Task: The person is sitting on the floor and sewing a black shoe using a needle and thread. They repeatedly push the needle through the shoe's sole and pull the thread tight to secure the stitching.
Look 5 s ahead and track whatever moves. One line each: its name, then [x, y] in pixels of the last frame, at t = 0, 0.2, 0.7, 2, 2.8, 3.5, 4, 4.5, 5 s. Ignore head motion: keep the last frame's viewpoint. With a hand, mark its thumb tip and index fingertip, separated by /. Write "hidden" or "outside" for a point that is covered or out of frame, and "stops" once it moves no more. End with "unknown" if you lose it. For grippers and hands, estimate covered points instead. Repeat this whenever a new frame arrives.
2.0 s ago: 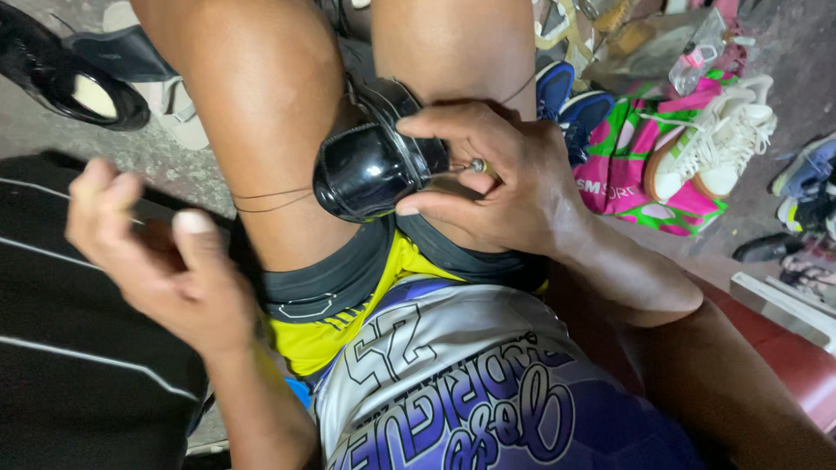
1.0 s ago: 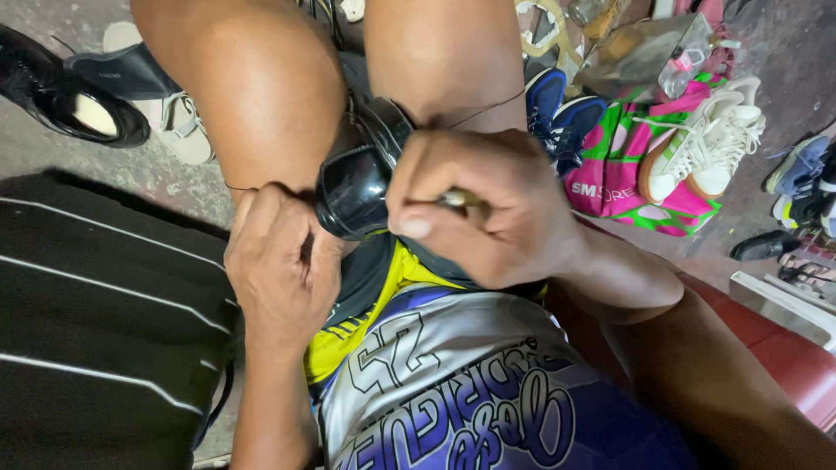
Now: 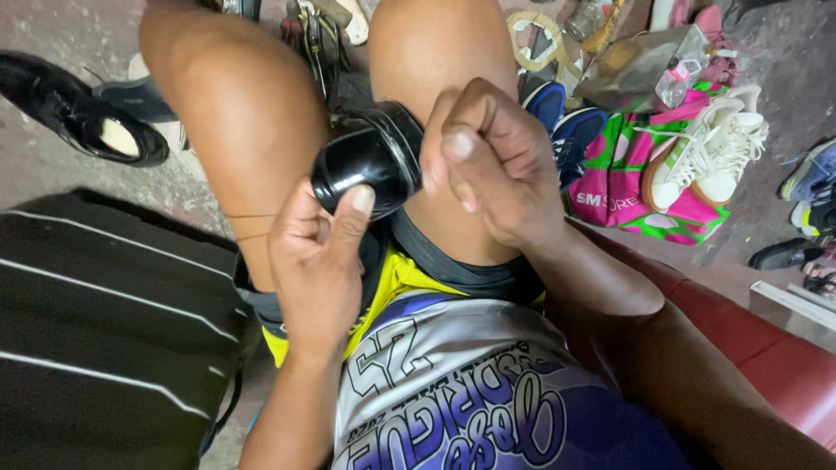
black leather shoe: [366, 159] [381, 154] [374, 157] [367, 167] [361, 173] [375, 168] [377, 166] [383, 164] [392, 177]
sewing awl with yellowish handle: [559, 122] [585, 104] [447, 186] [427, 193] [421, 208] [478, 172] [476, 173] [482, 174] [457, 187]
black thread: [251, 218] [490, 156] [245, 225] [245, 225] [245, 225] [300, 223] [310, 202] [242, 223] [253, 213]
left hand: [366, 192]/[365, 186] [362, 180]/[359, 176] [376, 190]/[357, 183] [411, 224]/[384, 185] [411, 221]/[379, 184] [237, 247]/[242, 243] [333, 240]/[313, 228] [329, 206]/[347, 190] [383, 212]/[390, 204]
right hand: [468, 130]/[466, 157] [588, 97]/[555, 94] [473, 195]/[453, 172] [468, 192]/[438, 178] [449, 197]/[458, 192] [449, 180]/[469, 176] [448, 181]/[464, 174] [464, 189]/[473, 177] [472, 192]/[477, 183]

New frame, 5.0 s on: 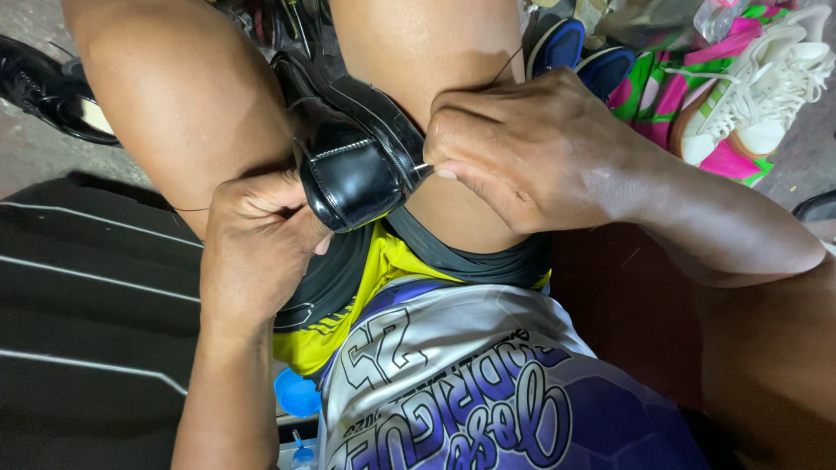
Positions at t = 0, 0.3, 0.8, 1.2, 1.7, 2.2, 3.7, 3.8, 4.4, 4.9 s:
black leather shoe: [353, 157] [350, 156] [339, 156] [338, 150] [332, 151] [277, 140] [277, 140] [277, 140] [277, 140] [315, 153]
sewing awl with yellowish handle: [426, 166] [420, 168] [411, 168] [426, 153] [463, 125] [497, 145] hidden hidden [474, 172] [422, 170]
black thread: [192, 209] [193, 204] [182, 208] [181, 206] [432, 122] [420, 158] [440, 133] [425, 126] [414, 176] [256, 223]
left hand: [349, 196]/[356, 187] [350, 199]/[351, 214] [332, 202]/[337, 207] [335, 192]/[339, 184] [311, 182]/[322, 170] [319, 222]/[286, 198] [420, 218]/[322, 115] [424, 211]/[322, 117] [257, 222]/[235, 173] [94, 268]/[94, 325]
right hand: [445, 171]/[450, 160] [441, 172]/[447, 163] [426, 184]/[444, 155] [418, 182]/[479, 135] [422, 167]/[505, 116] [459, 177]/[529, 150] outside outside [445, 208]/[415, 138] [360, 215]/[360, 151]

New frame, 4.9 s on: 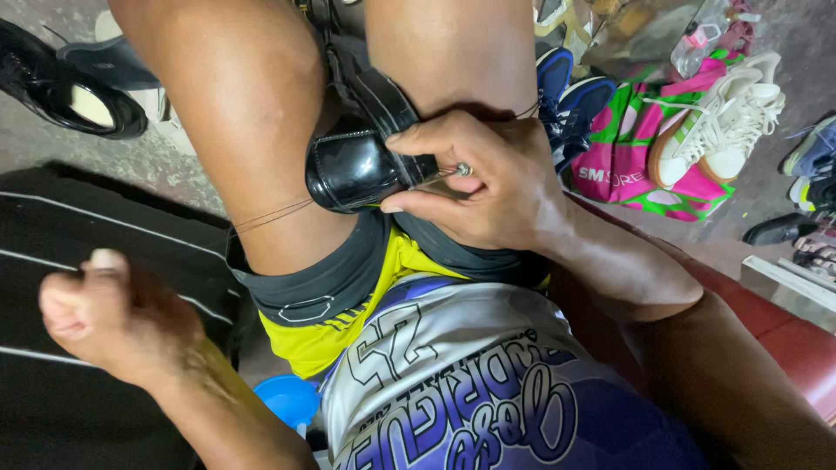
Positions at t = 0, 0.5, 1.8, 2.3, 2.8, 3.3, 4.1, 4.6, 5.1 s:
black leather shoe: [362, 144] [371, 150] [371, 144] [370, 136] [369, 115] [365, 119] [371, 123] [369, 129] [368, 135]
sewing awl with yellowish handle: [462, 170] [489, 171] hidden [490, 136] [477, 156] [467, 171] [446, 166] [431, 175] [426, 178]
black thread: [272, 214] [447, 170] [481, 100] [494, 130] [503, 152] [540, 105] [540, 105] hidden hidden
left hand: [101, 250]/[92, 311] [324, 187]/[301, 193] [354, 204]/[304, 233] [393, 184]/[388, 158] [369, 172]/[367, 162] [368, 170]/[367, 158] [415, 198]/[387, 165] [410, 203]/[371, 186] [402, 201]/[364, 191]
right hand: [393, 211]/[405, 146] [448, 222]/[455, 91] [354, 204]/[391, 199] [454, 130]/[466, 156] [740, 60]/[694, 81] [494, 179]/[471, 152] [501, 173]/[463, 151] [475, 171]/[450, 162] [449, 178]/[455, 168]

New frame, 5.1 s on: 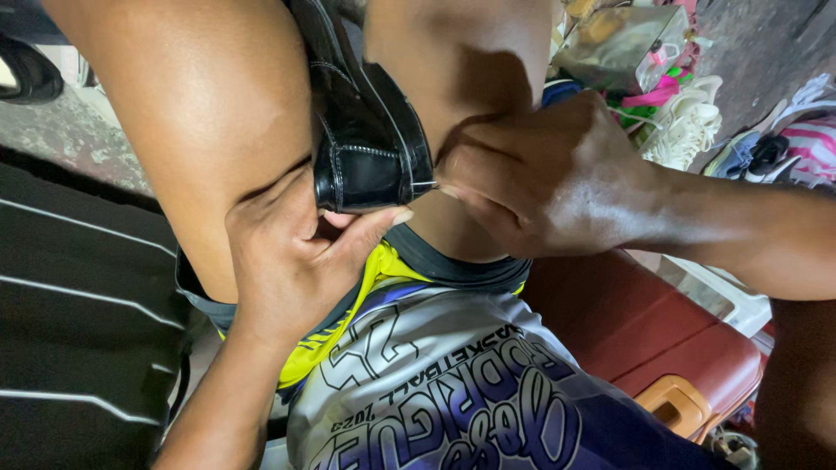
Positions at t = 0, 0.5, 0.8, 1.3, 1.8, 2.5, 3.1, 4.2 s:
black leather shoe: [366, 131] [364, 132] [366, 127] [375, 126] [382, 124] [393, 136] [390, 137] [380, 137]
sewing awl with yellowish handle: [431, 183] [420, 182] [485, 162] [511, 156] [531, 144] [536, 161] [501, 176] [483, 173]
black thread: hidden hidden hidden [317, 192] [271, 234] [354, 146] [252, 237] [223, 228]
left hand: [401, 205]/[360, 193] [404, 201]/[369, 183] [401, 205]/[380, 172] [183, 216]/[200, 226] [226, 245]/[151, 211] [302, 185]/[324, 181] [392, 192]/[399, 178] [376, 196]/[380, 186]
right hand: [455, 183]/[463, 174] [435, 181]/[453, 168] [449, 173]/[467, 160] [461, 168]/[479, 157] [490, 155]/[501, 148] [484, 175]/[505, 164] [502, 192]/[505, 173] [486, 194]/[521, 151]

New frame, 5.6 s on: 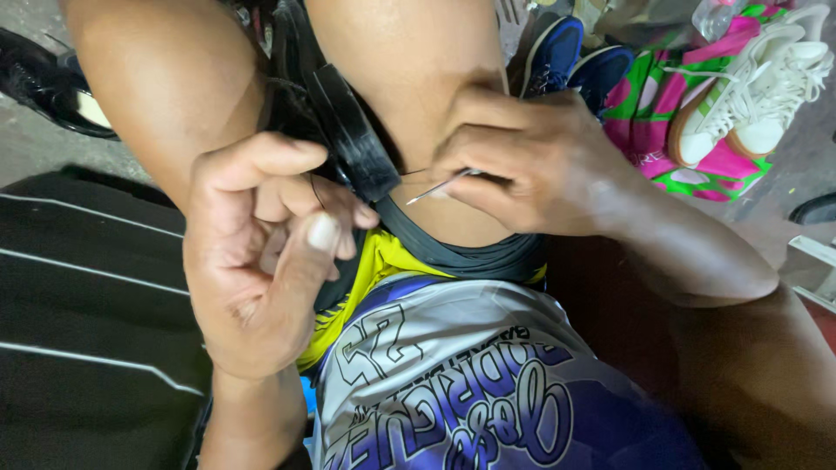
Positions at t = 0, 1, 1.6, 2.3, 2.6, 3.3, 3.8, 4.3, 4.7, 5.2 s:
black leather shoe: [320, 115] [320, 115] [320, 115] [302, 147] [309, 141] [310, 146] [304, 145] [310, 141] [321, 150] [319, 130]
sewing awl with yellowish handle: [460, 175] hidden [530, 174] [434, 167] [440, 160] [432, 167] [390, 195] [402, 166] [413, 141] [497, 150]
black thread: [411, 172] [427, 243] [438, 176] [257, 207] [495, 76] [401, 168] [452, 94] [455, 104] [198, 221] [438, 125]
left hand: [333, 207]/[304, 146] [451, 258]/[318, 116] [289, 230]/[230, 179] [70, 252]/[69, 297] [246, 206]/[226, 190] [183, 223]/[210, 256] [290, 196]/[263, 209] [294, 209]/[258, 251] [314, 217]/[303, 198] [324, 179]/[326, 167]
right hand: [432, 199]/[447, 172] [650, 39]/outside [514, 196]/[489, 117] [367, 205]/[363, 129] [369, 199]/[366, 120] [386, 206]/[399, 133] [337, 222]/[375, 211] [324, 202]/[362, 203] [358, 144]/[389, 163] [487, 71]/[479, 105]

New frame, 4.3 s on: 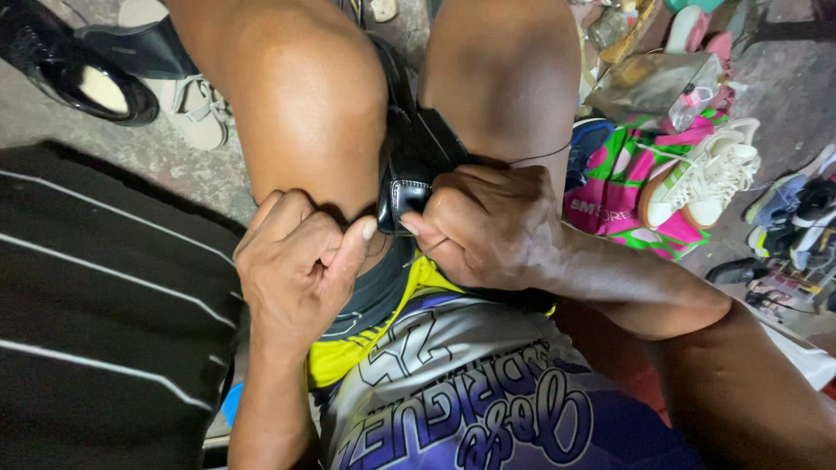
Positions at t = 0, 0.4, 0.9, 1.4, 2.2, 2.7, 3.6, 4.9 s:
black leather shoe: [411, 163] [424, 174] [435, 159] [439, 123] [444, 139] [427, 141] [420, 139] [408, 152]
sewing awl with yellowish handle: [518, 207] [533, 188] [593, 209] [619, 231] [642, 170] [514, 207] [486, 201] [466, 205]
black thread: [538, 157] [284, 218] [545, 177] [534, 206] [537, 184] [304, 202] stops
left hand: [373, 221]/[333, 256] [404, 234]/[394, 214] [432, 203]/[430, 192] [450, 215]/[420, 206] [464, 223]/[452, 197] [435, 218]/[435, 189] [454, 219]/[433, 186] [448, 219]/[415, 180]
right hand: [411, 221]/[451, 229] [488, 182]/[500, 202] [606, 145]/[588, 169] [619, 195]/[606, 208] [658, 127]/[613, 145] [538, 212]/[533, 192] [534, 224]/[510, 193] [488, 211]/[499, 203]

